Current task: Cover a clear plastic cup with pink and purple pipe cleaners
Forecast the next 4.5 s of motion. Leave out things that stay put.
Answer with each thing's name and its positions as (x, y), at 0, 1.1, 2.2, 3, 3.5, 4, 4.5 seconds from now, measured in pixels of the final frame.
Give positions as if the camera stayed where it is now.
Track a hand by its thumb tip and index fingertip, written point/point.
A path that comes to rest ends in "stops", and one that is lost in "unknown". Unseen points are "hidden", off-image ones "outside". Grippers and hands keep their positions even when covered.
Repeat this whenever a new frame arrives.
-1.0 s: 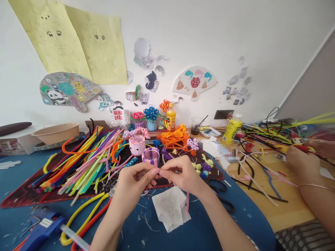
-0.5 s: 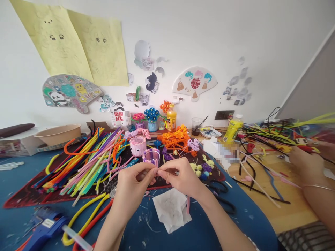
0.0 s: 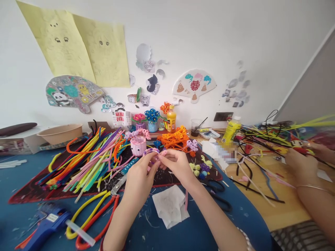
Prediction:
short pink pipe cleaner piece: (160, 154) (154, 155) (150, 158) (151, 157) (149, 159) (146, 163) (146, 161)
blue hot glue gun: (51, 222) (51, 222) (51, 222) hidden hidden (116, 190) (121, 187)
left hand: (157, 161)/(158, 156) (151, 152)/(150, 153) (146, 153)/(148, 156) unknown
right hand: (158, 155)/(159, 159) (160, 157)/(159, 155) (160, 159)/(159, 160) (160, 158)/(161, 158) (159, 160)/(160, 160) (154, 163)/(156, 163) (154, 162)/(156, 164)

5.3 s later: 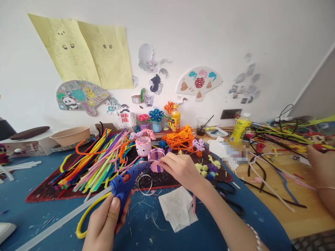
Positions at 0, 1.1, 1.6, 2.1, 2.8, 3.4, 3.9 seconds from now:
clear cup with pink and purple stripes: (156, 160) (156, 160) (156, 160) (156, 160) (153, 150) (155, 148) (159, 150)
short pink pipe cleaner piece: (151, 162) (152, 160) (154, 157) (163, 151) (173, 153) (169, 155) (169, 158)
blue hot glue gun: (125, 187) hidden hidden (50, 223) stops
right hand: (159, 163)/(161, 165) (162, 160)/(163, 161) (165, 158)/(164, 160) (175, 152)/(174, 153) (183, 153)/(185, 157) (178, 155)/(180, 160) (173, 157)/(176, 160)

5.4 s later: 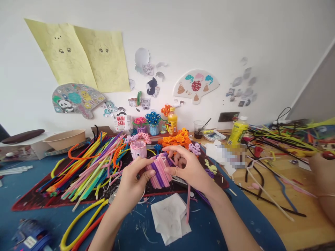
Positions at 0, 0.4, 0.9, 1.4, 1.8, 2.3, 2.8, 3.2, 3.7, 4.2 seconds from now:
clear cup with pink and purple stripes: (160, 171) (160, 171) (158, 173) (158, 175) (158, 175) (157, 175) (158, 176) (157, 176) stops
right hand: (162, 169)/(163, 151) (162, 171)/(162, 150) (162, 176)/(160, 153) (160, 184)/(154, 158) (160, 185)/(155, 157) (160, 184)/(155, 158) (162, 176)/(155, 158) (160, 176)/(155, 158) (160, 185)/(155, 160) (159, 187)/(154, 160)

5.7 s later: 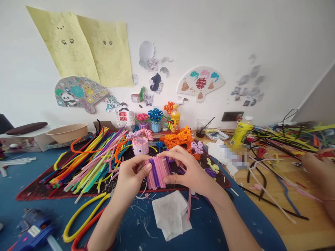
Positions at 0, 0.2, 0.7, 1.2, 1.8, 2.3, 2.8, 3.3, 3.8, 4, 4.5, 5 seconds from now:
clear cup with pink and purple stripes: (158, 172) (158, 172) (158, 172) (160, 174) (159, 173) (153, 161) (153, 161) (154, 161) (154, 162) (156, 164) (162, 171) (165, 164)
left hand: (155, 163)/(157, 162) (155, 163)/(156, 162) (155, 163)/(156, 162) (158, 165)/(158, 163) (156, 164)/(157, 163) (145, 159)/(145, 156) (144, 160)/(147, 157) (145, 160)/(149, 159) (145, 161)/(150, 160) (148, 159)/(150, 157) (159, 160)/(162, 156) (162, 166)/(160, 146)
right hand: (161, 181)/(157, 155) (161, 182)/(157, 156) (160, 183)/(156, 156) (162, 167)/(159, 159) (162, 178)/(160, 155) (166, 166)/(163, 170) (167, 166)/(164, 172) (167, 172)/(164, 174) (168, 173)/(165, 176) (174, 156)/(173, 159) (164, 162)/(159, 152) (167, 157)/(165, 146)

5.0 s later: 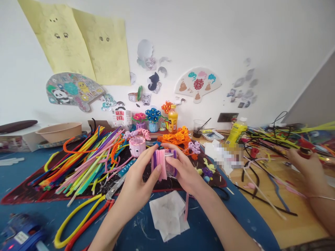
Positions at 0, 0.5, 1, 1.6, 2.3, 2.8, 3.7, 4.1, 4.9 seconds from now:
left hand: (161, 166)/(158, 146) (166, 173)/(160, 145) (164, 177)/(160, 146) (167, 178)/(160, 146) (166, 176)/(161, 146) (166, 172)/(159, 145) (162, 170)/(155, 144) (163, 170)/(156, 144) (160, 167)/(155, 144)
right hand: (166, 157)/(163, 146) (164, 156)/(164, 151) (163, 158)/(164, 151) (164, 158)/(166, 152) (165, 156)/(165, 152) (172, 156)/(165, 147) (181, 148)/(176, 157) (177, 152)/(183, 164) (181, 152)/(181, 164)

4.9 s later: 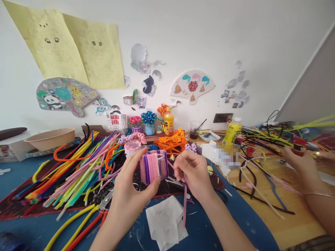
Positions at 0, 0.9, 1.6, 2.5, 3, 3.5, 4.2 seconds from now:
clear cup with pink and purple stripes: (154, 167) (154, 167) (157, 170) (160, 176) (161, 176) (163, 164) (166, 162)
left hand: (155, 173)/(149, 149) (155, 176)/(148, 151) (160, 177)/(156, 153) (158, 174)/(159, 164) (160, 173)/(161, 164) (165, 181)/(168, 174) (158, 177)/(165, 173)
right hand: (176, 156)/(177, 169) (179, 150)/(182, 166) (168, 156)/(157, 146) (166, 158)/(156, 155) (167, 158)/(158, 156) (176, 150)/(161, 154) (164, 163)/(166, 154)

